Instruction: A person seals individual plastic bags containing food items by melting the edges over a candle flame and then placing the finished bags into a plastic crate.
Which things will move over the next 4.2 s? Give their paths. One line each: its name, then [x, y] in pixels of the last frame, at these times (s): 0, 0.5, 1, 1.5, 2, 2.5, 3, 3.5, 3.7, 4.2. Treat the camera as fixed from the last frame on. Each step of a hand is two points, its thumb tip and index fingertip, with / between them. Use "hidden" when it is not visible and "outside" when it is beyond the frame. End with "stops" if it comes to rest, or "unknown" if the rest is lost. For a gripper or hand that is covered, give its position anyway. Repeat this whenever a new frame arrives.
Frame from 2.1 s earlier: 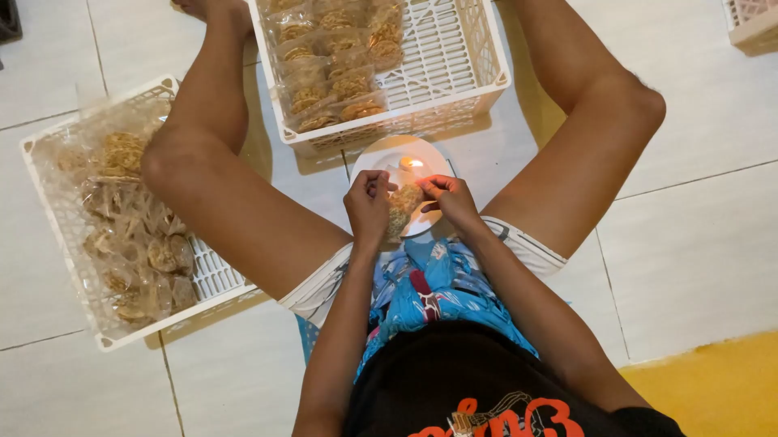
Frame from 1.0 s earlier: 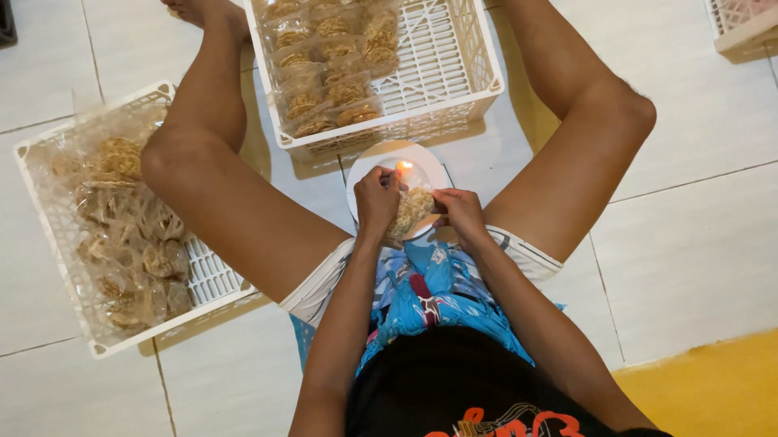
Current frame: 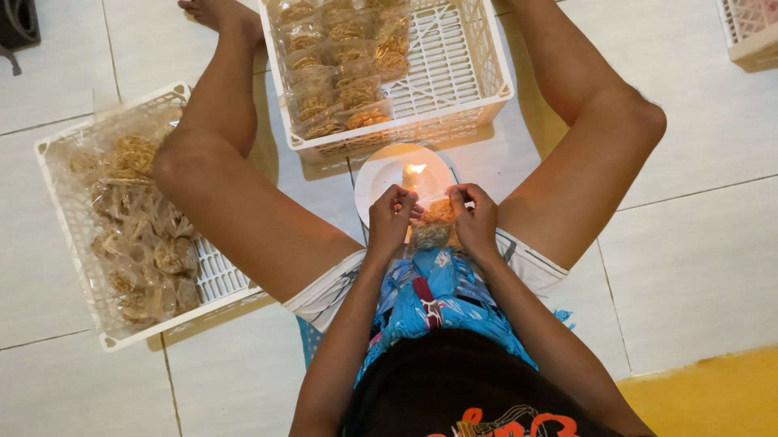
clear plastic bag of round crackers: [433, 223] [432, 223] [432, 225] [428, 225] [427, 222] [414, 219] [415, 218] [415, 214] [417, 212] [424, 207]
left hand: [414, 195]/[414, 200] [412, 194]/[414, 199] [417, 198]/[416, 204] [416, 198]/[414, 203] [411, 208]/[410, 209] [393, 202]/[391, 202] [391, 210]/[393, 207] [390, 197]/[387, 196] [391, 191]/[387, 190] [398, 180]/[394, 181]
right hand: [451, 190]/[448, 192] [447, 189]/[445, 188] [440, 190]/[439, 192] [437, 193]/[436, 194] [433, 188]/[431, 191] [425, 184]/[426, 188] [421, 180]/[423, 183] [428, 176]/[429, 178] [432, 175]/[434, 177] [445, 172]/[447, 175]

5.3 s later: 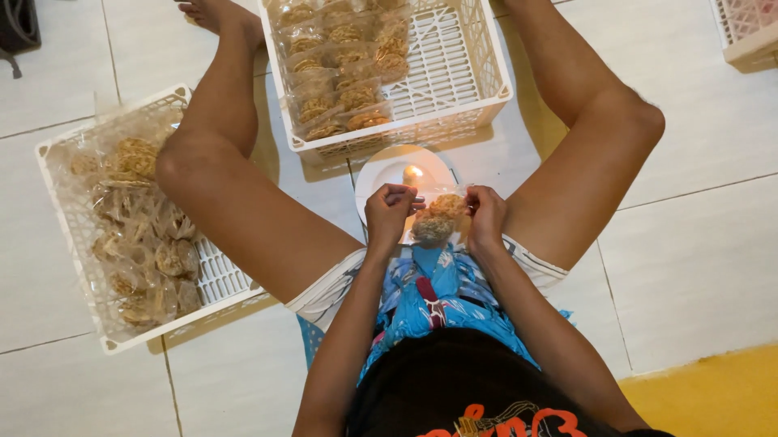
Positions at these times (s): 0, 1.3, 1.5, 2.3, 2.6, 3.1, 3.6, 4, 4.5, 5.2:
clear plastic bag of round crackers: [438, 218] [428, 234] [428, 235] [428, 234] [427, 235] [429, 237] [427, 235] [424, 234] [413, 234] [408, 230]
left hand: [417, 191]/[413, 191] [414, 207]/[413, 210] [413, 210]/[411, 211] [417, 209]/[415, 209] [415, 211]/[413, 211] [417, 210]/[415, 210] [411, 208]/[414, 209] [414, 206]/[416, 213] [403, 201]/[408, 209] [401, 199]/[405, 203]
right hand: [468, 188]/[470, 192] [424, 209]/[428, 206] [421, 210]/[425, 210] [427, 208]/[429, 207] [423, 210]/[426, 211] [426, 210]/[429, 213] [425, 208]/[428, 211] [427, 202]/[428, 204] [429, 209]/[428, 210] [421, 203]/[421, 208]

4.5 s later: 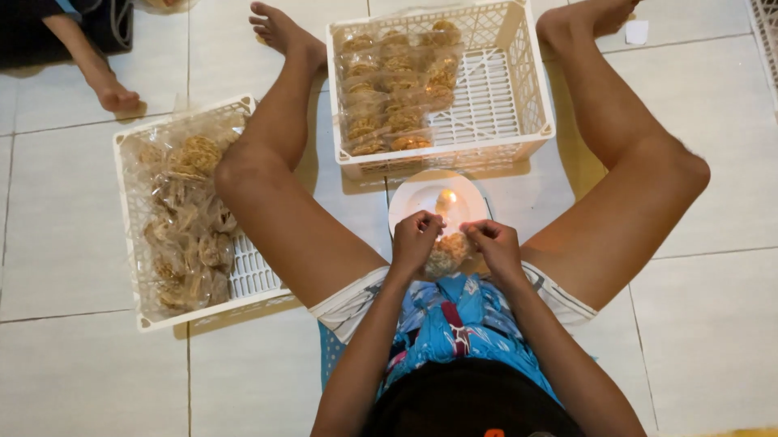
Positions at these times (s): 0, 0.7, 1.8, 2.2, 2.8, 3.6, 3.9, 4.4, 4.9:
clear plastic bag of round crackers: [446, 252] [441, 248] [444, 248] [446, 253] [448, 259] [461, 260] [464, 256] [470, 256] [464, 258]
left hand: [440, 219]/[444, 227] [439, 217]/[441, 222] [442, 212]/[444, 218] [444, 219]/[447, 220] [439, 215]/[439, 211] [458, 232]/[457, 235] [445, 225]/[450, 230] [444, 234]/[449, 232] [465, 236]/[461, 234]
right hand: [464, 230]/[463, 231] [456, 224]/[456, 229] [462, 224]/[462, 232] [468, 225]/[470, 229] [462, 226]/[465, 230] [471, 229]/[472, 228] [478, 227]/[480, 216] [483, 228]/[481, 228] [472, 227]/[472, 235]

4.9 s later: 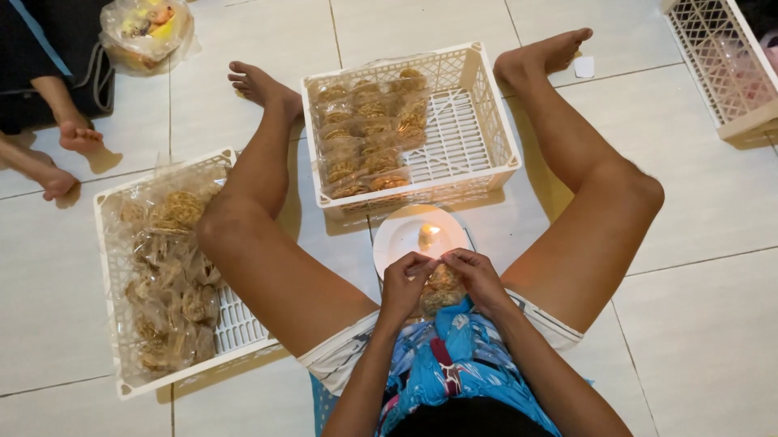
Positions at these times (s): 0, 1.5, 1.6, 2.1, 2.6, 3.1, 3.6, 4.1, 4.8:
clear plastic bag of round crackers: [440, 285] [435, 291] stops
left hand: [438, 263]/[435, 262] [424, 269]/[421, 271] [426, 271]/[422, 272] [419, 269]/[419, 270] [422, 262]/[420, 265] [421, 259]/[417, 261] [412, 262]/[410, 262] stops
right hand: [444, 254]/[445, 262] [438, 265]/[439, 268] [439, 265]/[438, 266] [435, 264]/[433, 265] stops

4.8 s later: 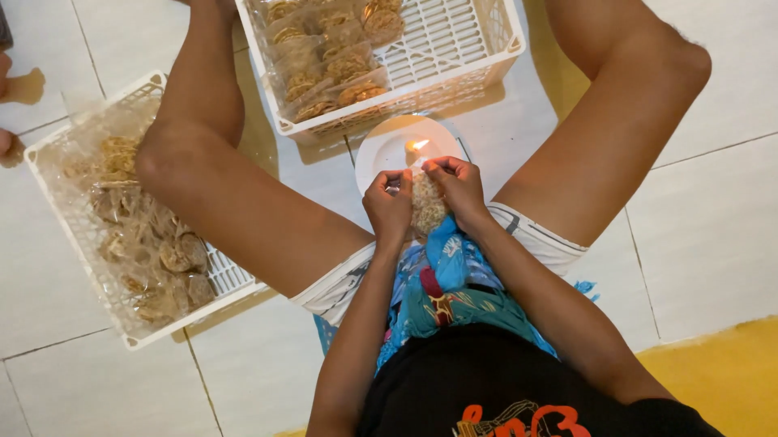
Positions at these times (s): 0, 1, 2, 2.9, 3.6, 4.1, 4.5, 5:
clear plastic bag of round crackers: [427, 202] [433, 198] [416, 197] [402, 198] [413, 190] [435, 194] [433, 207] [434, 214]
left hand: [408, 174]/[407, 174] [426, 167]/[419, 165] [394, 169]/[399, 168] [370, 168]/[377, 171] [386, 158]/[392, 160] [409, 161]/[413, 165] [407, 170]/[412, 172] [420, 169]/[422, 177]
right hand: [426, 166]/[426, 169] [441, 160]/[438, 162] [434, 163]/[434, 168] [417, 159]/[419, 163] [435, 155]/[438, 162] [464, 159]/[466, 165] [438, 164]/[438, 163] [432, 171]/[435, 173]

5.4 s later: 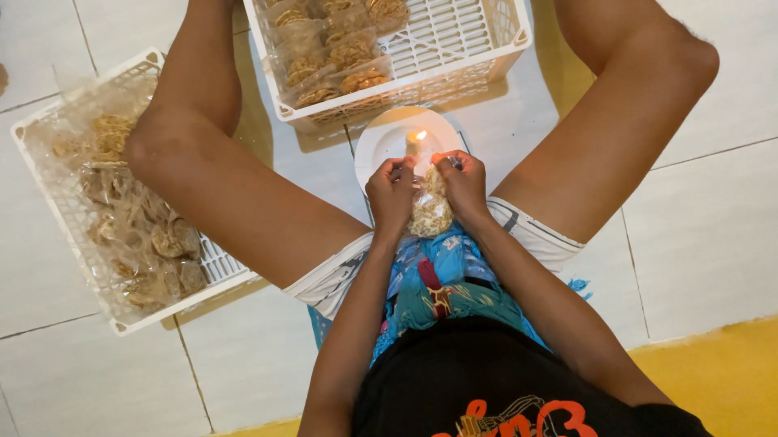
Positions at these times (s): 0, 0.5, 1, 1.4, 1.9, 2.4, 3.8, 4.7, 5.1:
clear plastic bag of round crackers: [429, 202] [429, 201] [427, 198] [419, 189] [427, 192] [434, 194] [419, 190] [427, 182] [433, 176]
left hand: [413, 160]/[417, 165] [410, 161]/[413, 166] [409, 165]/[412, 164] [403, 155]/[403, 156] [414, 151]/[413, 155] [420, 150]/[420, 155] [390, 162]/[397, 164] [403, 169]/[403, 168] [405, 146]/[407, 148]
right hand: [434, 160]/[434, 166] [429, 157]/[434, 161] [431, 155]/[437, 160] [431, 155]/[434, 158] [438, 151]/[441, 158] [446, 151]/[448, 153] [435, 149]/[438, 151] [432, 139]/[436, 144] [451, 128]/[455, 137]

